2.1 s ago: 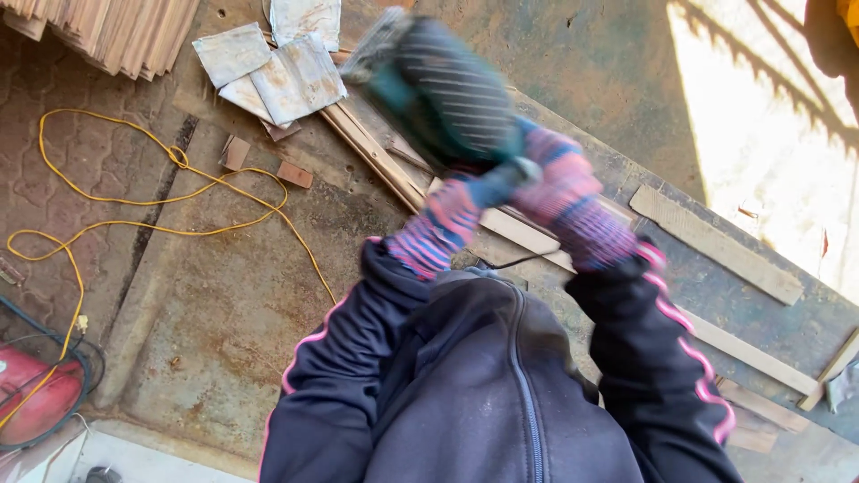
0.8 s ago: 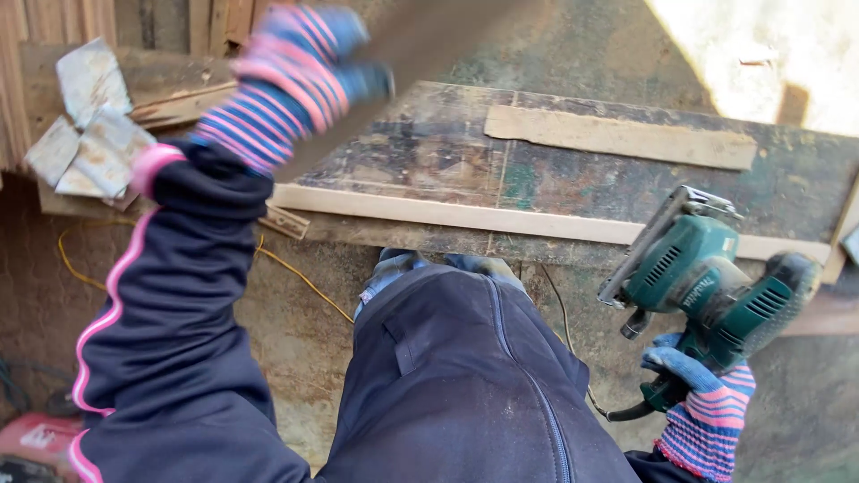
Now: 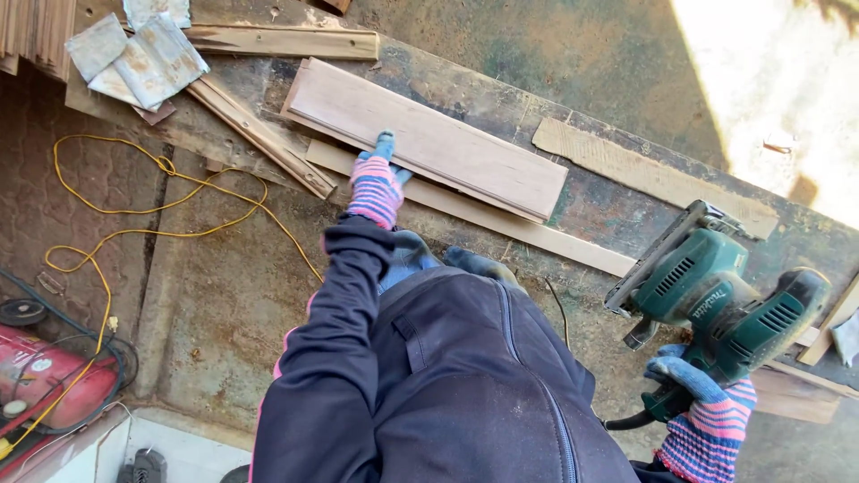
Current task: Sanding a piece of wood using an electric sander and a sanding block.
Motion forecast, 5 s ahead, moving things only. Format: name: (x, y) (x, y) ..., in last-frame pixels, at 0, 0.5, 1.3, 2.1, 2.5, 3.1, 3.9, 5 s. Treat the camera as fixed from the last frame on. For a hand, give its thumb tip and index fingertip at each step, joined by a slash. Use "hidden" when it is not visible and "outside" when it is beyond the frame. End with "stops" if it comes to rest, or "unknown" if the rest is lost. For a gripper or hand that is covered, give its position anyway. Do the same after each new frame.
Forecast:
green electric sander: (715, 302) (693, 292) (567, 211) (542, 198) (527, 191) (462, 178) (362, 145) (448, 155)
wide grooved wooden plank: (424, 140) (421, 148) (344, 141) stops
left hand: (399, 148)/(376, 150) (484, 164)/(468, 122) (635, 260)/(639, 269) (613, 227)/(623, 226) (612, 226)/(617, 227) (548, 191)/(569, 199) (432, 154)/(471, 161) (516, 163)/(556, 182)
right hand: (669, 363)/(700, 315) (653, 358)/(683, 305) (612, 267)/(622, 243) (598, 248)/(606, 230) (580, 242)/(584, 221) (501, 221)/(502, 195) (390, 194)/(394, 158) (470, 193)/(481, 168)

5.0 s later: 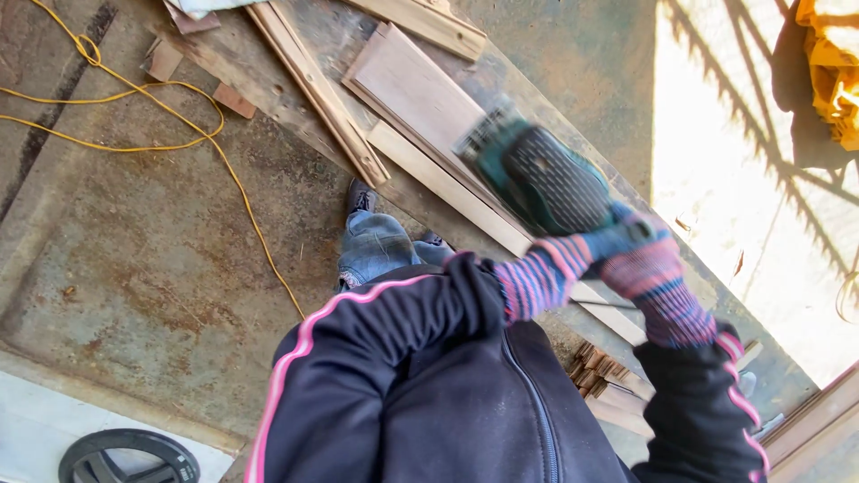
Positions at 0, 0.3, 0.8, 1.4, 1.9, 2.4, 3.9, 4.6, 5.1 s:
green electric sander: (541, 177) (608, 248) (595, 239) (583, 227) (575, 206) (535, 178) (344, 18) (554, 156) (591, 234)
left hand: (612, 214)/(614, 234) (697, 298)/(690, 301) (652, 301)/(681, 283) (646, 298)/(652, 266) (663, 259)/(661, 244) (618, 208)/(638, 218) (430, 104)/(442, 59) (638, 208)/(639, 209) (679, 274)/(670, 292)
right hand: (576, 231)/(584, 208) (644, 311)/(643, 288) (638, 297)/(638, 280) (624, 289)/(631, 275) (607, 270)/(614, 239) (574, 241)/(578, 212) (400, 98)/(406, 58) (606, 204)/(597, 191) (637, 292)/(638, 273)

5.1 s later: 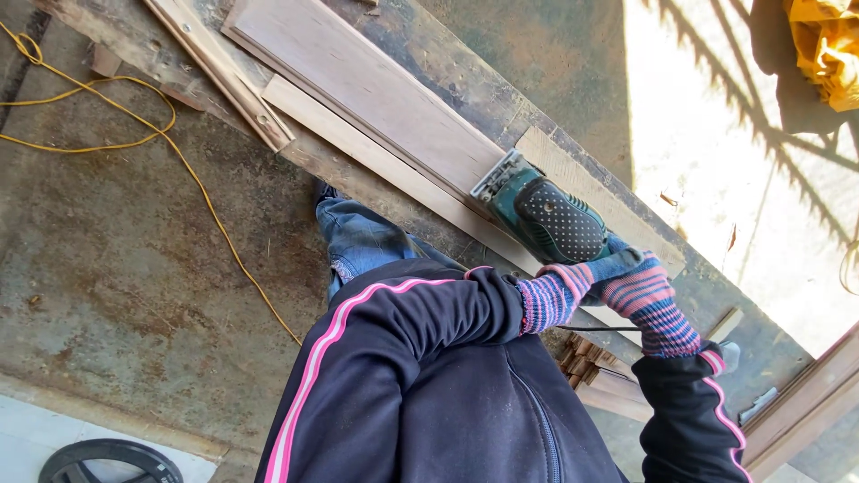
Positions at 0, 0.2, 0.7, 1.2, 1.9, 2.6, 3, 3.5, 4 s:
green electric sander: (545, 215) (539, 211) (517, 190) (473, 166) (419, 130) (303, 65) (302, 13) (612, 216) (698, 288)
left hand: (633, 250)/(632, 270) (619, 248)/(620, 269) (601, 230)/(601, 242) (565, 216)/(566, 220) (493, 195)/(520, 161) (402, 124)/(427, 125) (317, 70)/(360, 77) (558, 256)/(553, 241) (652, 321)/(643, 314)
right hand: (592, 272)/(594, 252) (585, 272)/(589, 250) (560, 255)/(565, 234) (516, 228)/(518, 195) (459, 197)/(468, 164) (364, 153)/(375, 116) (336, 108)/(340, 94) (547, 267)/(564, 226) (629, 305)/(635, 290)

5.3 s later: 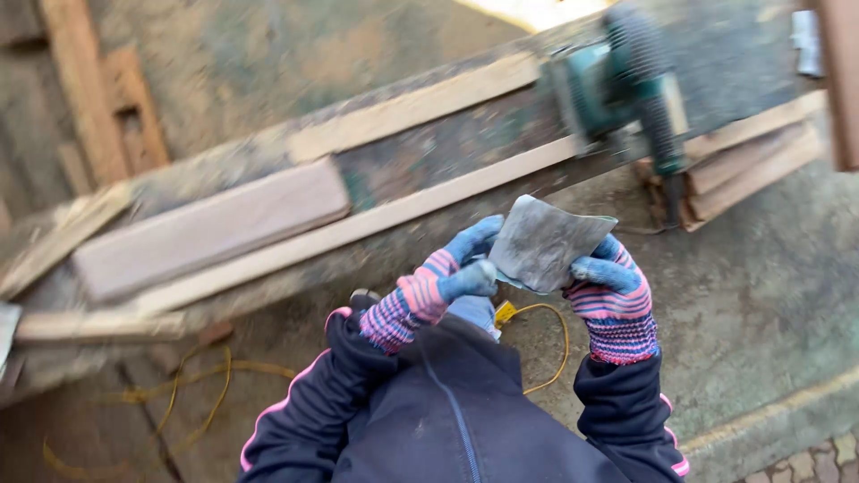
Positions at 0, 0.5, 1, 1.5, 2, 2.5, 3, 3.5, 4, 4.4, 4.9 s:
wide grooved wooden plank: (212, 228) (212, 228) (212, 228) (265, 236) (282, 226) (342, 173) (366, 161) (366, 177) (365, 177) (366, 168) (371, 171)
grey sandpaper sanding pad: (548, 244) (387, 324) (355, 323) (415, 314) (442, 315) (463, 170) (347, 196) (374, 139) (410, 65) (424, 78) (391, 120)
left hand: (484, 274)/(492, 223) (374, 319)/(388, 312) (378, 323)/(388, 306) (267, 260)/(227, 201) (265, 250)/(258, 223) (342, 223)/(308, 195) (334, 237)/(302, 214) (338, 246)/(307, 220) (337, 247)/(315, 220) stops
right hand: (583, 270)/(568, 229) (395, 388)/(366, 341) (365, 354)/(337, 327) (438, 325)/(432, 299) (459, 323)/(460, 297) (476, 180)/(479, 151) (368, 202)/(355, 183) (371, 194)/(357, 178) (413, 108)/(403, 89) (429, 134)/(410, 107) (386, 174)/(375, 151)

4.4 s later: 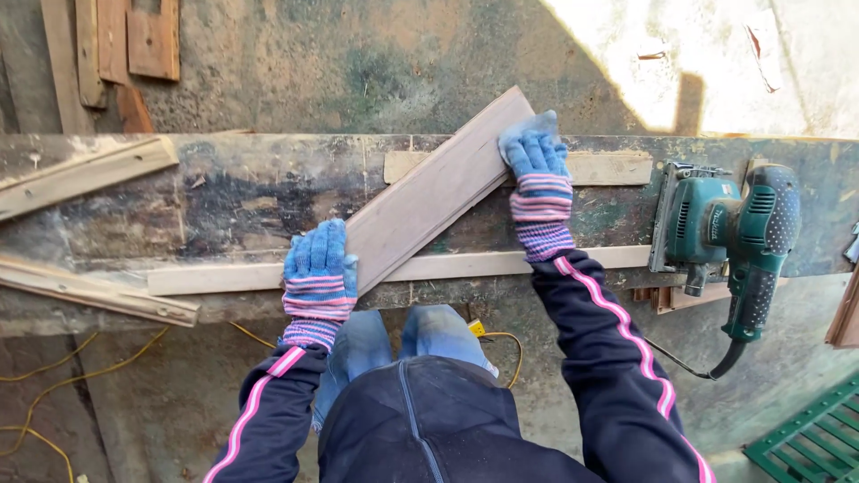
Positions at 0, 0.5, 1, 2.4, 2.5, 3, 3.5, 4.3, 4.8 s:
wide grooved wooden plank: (423, 199) (425, 204) (422, 199) (422, 203) (421, 206) (412, 219) (406, 219) (413, 218) (414, 218)
grey sandpaper sanding pad: (529, 137) (486, 173) (389, 215) (433, 214) (526, 156) (530, 130) (505, 136) (531, 149) (513, 165)
right hand: (498, 185)/(492, 151) (444, 214)/(441, 185) (388, 242)/(378, 229) (434, 238)/(429, 215) (454, 217)/(448, 191) (491, 182)/(482, 168) (441, 197)/(422, 183) (521, 187)/(526, 171) (464, 215)/(459, 180)

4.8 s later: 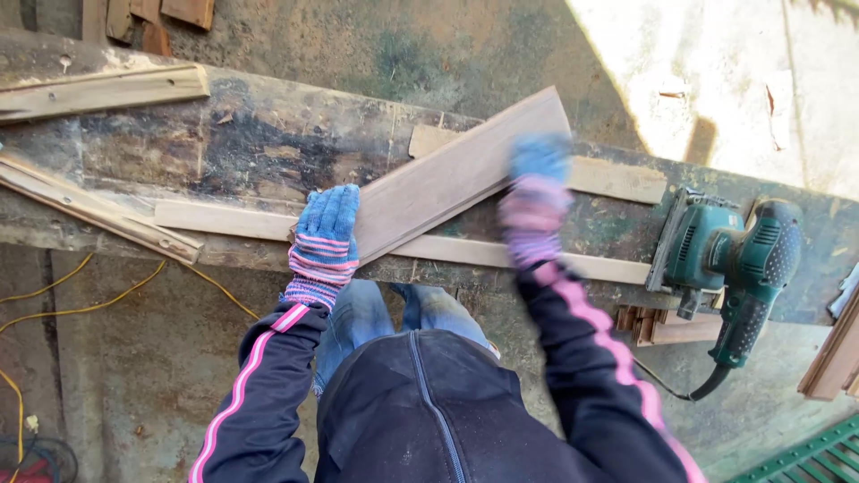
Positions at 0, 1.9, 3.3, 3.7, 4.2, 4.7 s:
wide grooved wooden plank: (440, 185) (439, 180) (409, 203) (424, 195) (430, 197) (417, 194)
grey sandpaper sanding pad: (540, 153) (413, 210) (506, 168) (406, 182) (349, 186) (320, 178)
left hand: (346, 230)/(353, 192) (350, 231)/(355, 196) (339, 212)/(276, 178) (323, 206)/(271, 192) (316, 215)/(268, 207) (305, 216)/(271, 206)
right hand: (482, 196)/(484, 159) (417, 222)/(416, 197) (499, 207)/(475, 190) (430, 215)/(400, 206) (372, 222)/(345, 204) (349, 220)/(319, 202)

